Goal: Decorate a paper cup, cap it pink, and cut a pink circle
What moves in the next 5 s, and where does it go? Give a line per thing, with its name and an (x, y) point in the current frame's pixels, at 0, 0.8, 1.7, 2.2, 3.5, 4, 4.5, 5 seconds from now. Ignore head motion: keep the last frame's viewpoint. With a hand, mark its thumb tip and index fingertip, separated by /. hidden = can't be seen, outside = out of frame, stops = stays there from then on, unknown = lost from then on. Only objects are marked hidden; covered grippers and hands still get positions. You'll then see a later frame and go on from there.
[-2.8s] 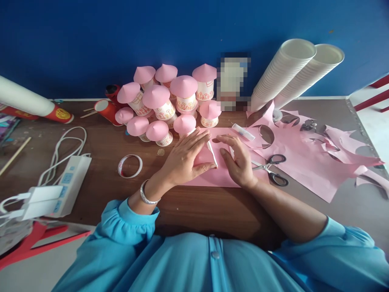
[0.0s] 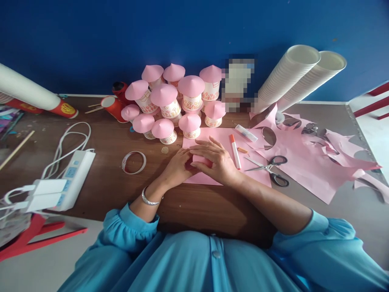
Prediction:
paper cup with pink cone roof: (201, 161) (205, 161) (206, 163) (206, 162) (210, 160) (210, 160) (206, 163) (204, 164)
left hand: (198, 165)/(201, 158) (195, 170)/(197, 146) (206, 174)/(202, 143) (199, 165)/(204, 142) (222, 173)/(230, 149) (222, 170)/(230, 156) (211, 180)/(215, 136) (206, 182)/(204, 140)
right hand: (192, 162)/(188, 153) (212, 169)/(211, 145) (207, 182)/(214, 153) (209, 174)/(212, 144) (229, 157)/(227, 141) (231, 154)/(229, 142) (217, 174)/(226, 142) (207, 182)/(214, 148)

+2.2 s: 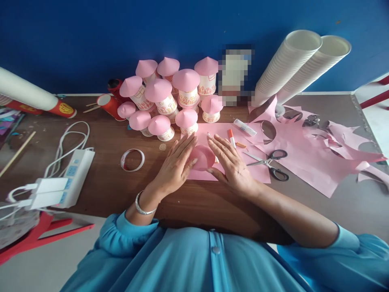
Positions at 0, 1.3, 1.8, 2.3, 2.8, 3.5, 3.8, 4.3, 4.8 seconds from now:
left hand: (196, 161)/(200, 137) (219, 168)/(227, 144) (218, 165)/(227, 151) (208, 176)/(210, 131) (202, 178)/(199, 136) (193, 156)/(191, 148) (193, 156)/(192, 148) (194, 159)/(193, 151) (196, 158)/(194, 150)
right hand: (205, 170)/(207, 140) (226, 152)/(223, 136) (228, 150)/(226, 137) (213, 170)/(222, 137) (203, 177)/(209, 143) (194, 168)/(197, 137) (194, 167)/(197, 137) (192, 167)/(195, 137) (194, 167)/(199, 135)

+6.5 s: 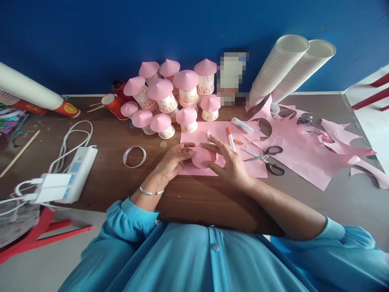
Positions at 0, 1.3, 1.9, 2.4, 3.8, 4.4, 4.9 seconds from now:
paper cup with pink cone roof: (202, 157) (204, 157) (202, 157) (203, 158) (202, 155) (200, 154) (164, 125)
left hand: (197, 152)/(195, 145) (202, 145)/(199, 142) (208, 163)/(208, 146) (207, 167)/(210, 144) (204, 164)/(207, 141) (204, 164)/(198, 149) (173, 137)/(160, 124)
right hand: (204, 162)/(207, 134) (202, 163)/(207, 132) (208, 161)/(214, 132) (210, 174)/(213, 148) (208, 162)/(203, 142) (219, 154)/(217, 140) (218, 156)/(215, 144)

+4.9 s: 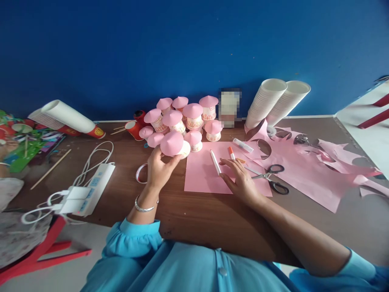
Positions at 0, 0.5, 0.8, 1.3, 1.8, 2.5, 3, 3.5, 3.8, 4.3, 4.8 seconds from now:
paper cup with pink cone roof: (174, 145) (166, 140) (162, 136) (165, 137) (165, 136) (166, 137) (166, 137) (146, 133) (149, 133) stops
right hand: (221, 173)/(219, 162) (221, 174)/(217, 166) (221, 175)/(216, 167) (221, 175)/(216, 168) (221, 175)/(215, 169) (220, 176)/(214, 169) stops

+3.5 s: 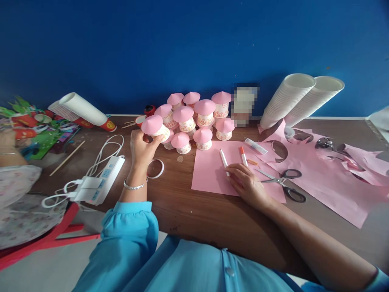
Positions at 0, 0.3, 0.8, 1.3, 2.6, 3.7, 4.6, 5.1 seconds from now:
pink paper sheet with circular holes: (326, 175) (326, 175) (326, 175) (326, 175) (326, 175) (326, 166) (239, 207) (214, 189)
left hand: (162, 137)/(152, 137) (164, 136)/(155, 138) (166, 137)/(157, 137) (167, 138)/(158, 139) (213, 181)/(217, 168) (213, 180)/(216, 168) (211, 215)/(211, 198) (199, 194)/(186, 197)
right hand: (230, 176)/(224, 171) (229, 176)/(223, 171) (230, 176)/(223, 171) (230, 176)/(222, 171) (226, 177)/(219, 167) (346, 154)/(336, 153) (248, 191)/(241, 190) (225, 168)/(218, 164)

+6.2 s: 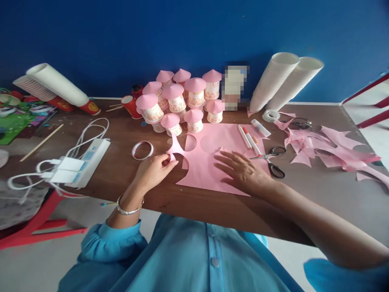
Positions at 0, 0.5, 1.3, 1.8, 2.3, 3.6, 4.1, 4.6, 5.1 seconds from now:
thin tape ring: (143, 150) (143, 149) (208, 162) (209, 167) stops
left hand: (176, 161)/(169, 167) (147, 156)/(147, 158) (193, 147)/(198, 146) (193, 151)/(196, 149) (193, 150)/(196, 149) (198, 154)/(208, 149) unknown
right hand: (222, 175)/(214, 163) (229, 175)/(219, 165) (227, 171)/(221, 163) (225, 175)/(217, 173) (224, 177)/(216, 175) (227, 174)/(220, 164) (233, 165)/(229, 164) (267, 153)/(264, 153) (256, 146)/(260, 146)

